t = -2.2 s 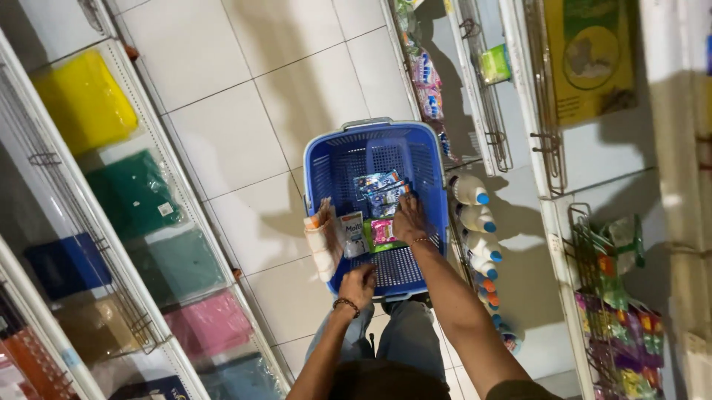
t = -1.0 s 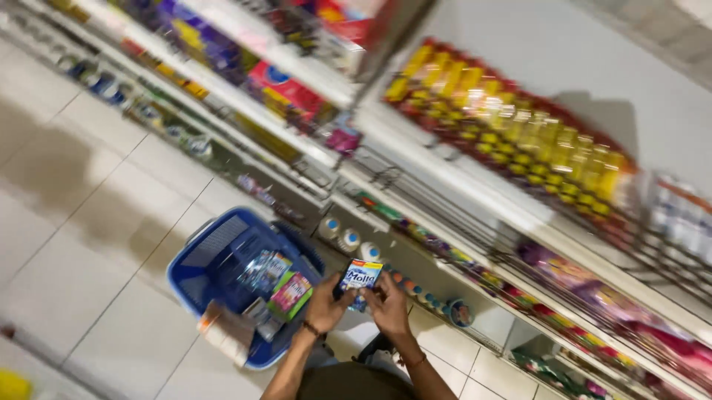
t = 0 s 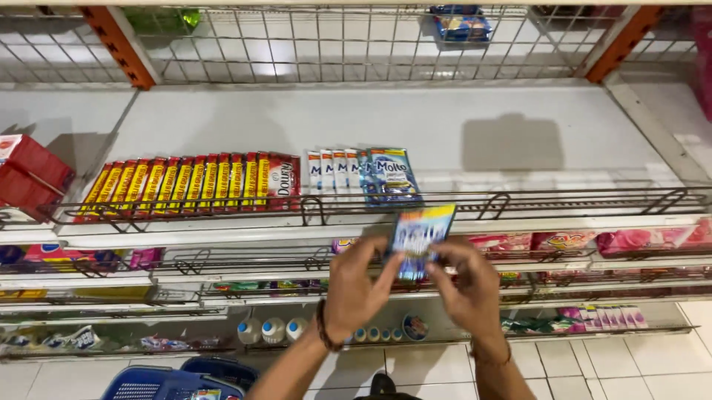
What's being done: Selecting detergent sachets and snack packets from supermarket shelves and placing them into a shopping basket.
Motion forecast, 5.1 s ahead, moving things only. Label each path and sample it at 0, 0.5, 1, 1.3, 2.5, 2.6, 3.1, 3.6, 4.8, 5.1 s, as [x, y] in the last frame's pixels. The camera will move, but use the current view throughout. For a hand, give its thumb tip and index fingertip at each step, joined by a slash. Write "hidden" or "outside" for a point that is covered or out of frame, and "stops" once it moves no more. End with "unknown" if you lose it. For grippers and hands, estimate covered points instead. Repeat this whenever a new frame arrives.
blue Molto sachet: [419, 240] [407, 153] [401, 178] [397, 180] [399, 182] [398, 182] [395, 183] [396, 176] stops
left hand: [400, 255]/[391, 245] [401, 162]/[393, 161] [391, 180]/[381, 181] [377, 170]/[377, 166] [379, 162]/[378, 161] [380, 162]/[378, 162] [381, 157]/[381, 159] [353, 258]/[360, 241] outside outside
right hand: [428, 268]/[434, 249] [430, 166]/[429, 160] [420, 173]/[423, 189] [420, 170]/[419, 174] [411, 179]/[408, 189] [410, 181]/[408, 196] [411, 180]/[408, 191] [453, 260]/[438, 241] outside outside

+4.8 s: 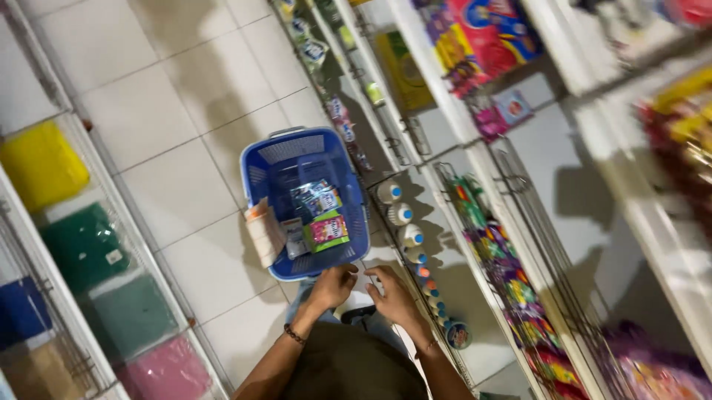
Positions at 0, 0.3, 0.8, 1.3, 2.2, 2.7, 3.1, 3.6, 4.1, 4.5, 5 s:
blue Molto sachet: [323, 201] [323, 201] [323, 201] [324, 199] [337, 228] [363, 230] [419, 270] [554, 381] outside outside outside
left hand: [352, 276]/[355, 269] [343, 259]/[345, 253] [324, 234]/[327, 228] [316, 237]/[318, 232] [328, 229]/[335, 213] [358, 226]/[358, 223] [429, 277]/[434, 262] outside/[586, 393] outside outside outside
right hand: [367, 286]/[366, 272] [361, 252]/[359, 239] [341, 224]/[338, 210] [336, 207]/[340, 197] [329, 233]/[341, 230] [372, 234]/[385, 214] [423, 282]/[428, 281] outside outside outside outside

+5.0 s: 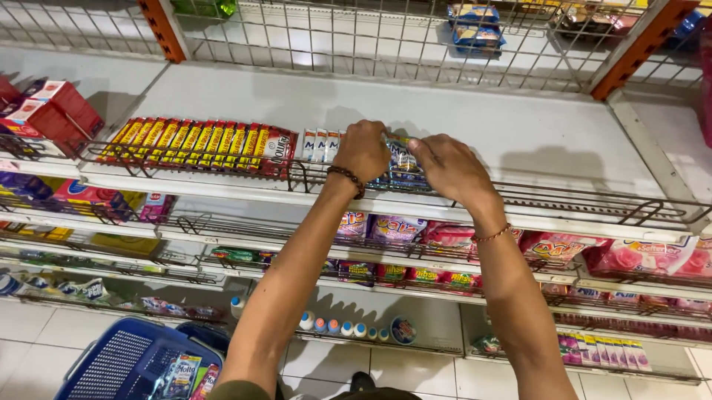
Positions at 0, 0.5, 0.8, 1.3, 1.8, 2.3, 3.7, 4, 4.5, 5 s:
blue Molto sachet: [184, 373] [184, 373] [184, 373] [184, 373] [184, 373] [184, 373] [184, 373] [186, 388] [186, 392] [145, 380]
left hand: [380, 142]/[384, 133] [395, 123]/[384, 149] [392, 115]/[384, 141] [342, 153]/[369, 121] [306, 321]/[323, 310] [219, 356]/[226, 348] outside outside outside outside/[135, 399]
right hand: [411, 141]/[417, 157] [398, 156]/[404, 166] [397, 153]/[402, 160] [425, 178]/[417, 151] [322, 362]/[318, 330] [230, 355]/[229, 362] [184, 385]/[182, 382] [187, 389]/[187, 382] [188, 388]/[187, 385] [139, 368]/[134, 366]

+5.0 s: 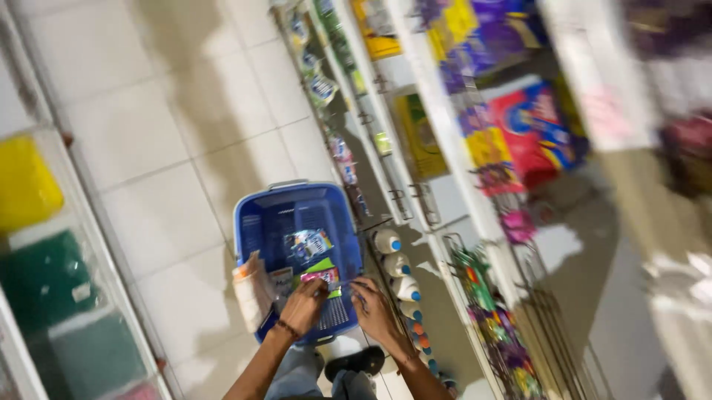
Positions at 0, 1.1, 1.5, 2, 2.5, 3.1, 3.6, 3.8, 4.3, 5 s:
blue Molto sachet: [340, 287] outside outside outside outside outside outside outside outside outside
left hand: [317, 301]/[324, 295] outside outside outside outside outside outside outside outside outside
right hand: [356, 297]/[352, 285] outside outside outside outside outside outside outside outside outside

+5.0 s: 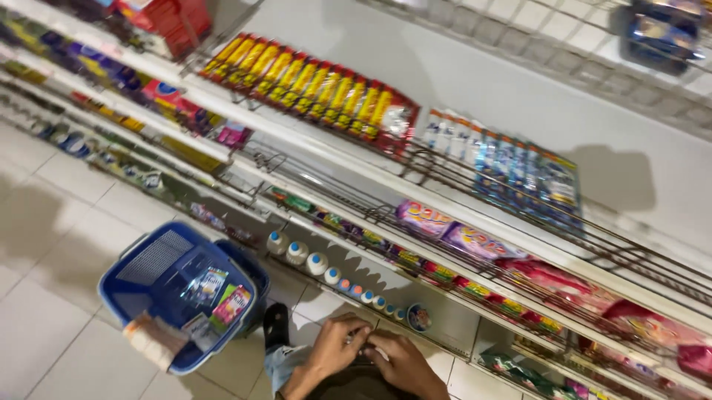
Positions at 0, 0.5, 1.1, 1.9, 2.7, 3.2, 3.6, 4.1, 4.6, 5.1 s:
blue Molto sachet: [210, 284] [210, 284] [210, 284] [210, 284] [214, 291] [202, 296] [217, 301] [277, 272] [419, 272] [587, 190]
left hand: [364, 327]/[366, 323] [248, 308]/[250, 310] [174, 308]/[178, 300] [213, 306]/[206, 304] [203, 302]/[208, 299] [159, 312]/[168, 308] [190, 298]/[180, 282] [249, 268]/[247, 245] [396, 275]/[398, 230] [584, 214]/[621, 191]
right hand: [369, 354]/[366, 345] [248, 327]/[247, 317] [184, 307]/[182, 303] [209, 306]/[209, 301] [207, 301]/[212, 301] [186, 287]/[187, 284] [202, 290]/[202, 284] [266, 268]/[271, 255] [429, 288]/[453, 282] [627, 229]/[634, 212]

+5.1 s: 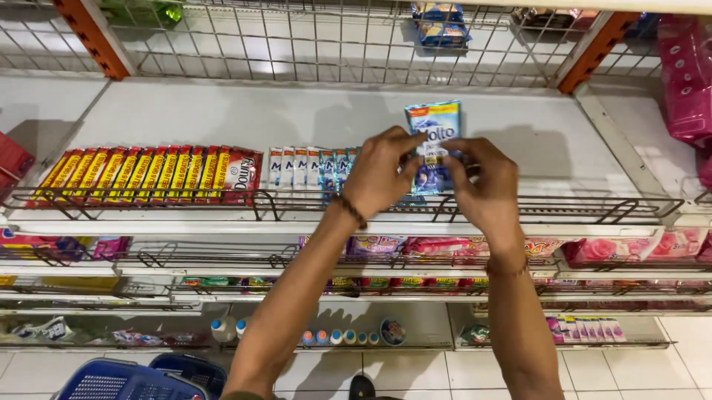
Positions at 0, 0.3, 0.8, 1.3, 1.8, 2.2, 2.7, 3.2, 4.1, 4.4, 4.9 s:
blue Molto sachet: [434, 144] [417, 170] [411, 180] [406, 178] [407, 178] [408, 177] [408, 177] hidden hidden hidden hidden
left hand: [416, 161]/[429, 134] [410, 161]/[410, 162] [414, 148]/[401, 171] [396, 131]/[393, 144] [397, 128]/[391, 162] [367, 238]/[375, 215] [277, 376]/[291, 375] outside outside outside outside
right hand: [447, 158]/[445, 144] [425, 158]/[431, 162] [426, 154]/[428, 174] [415, 169]/[408, 182] [418, 157]/[415, 163] [453, 248]/[433, 220] outside outside outside outside outside

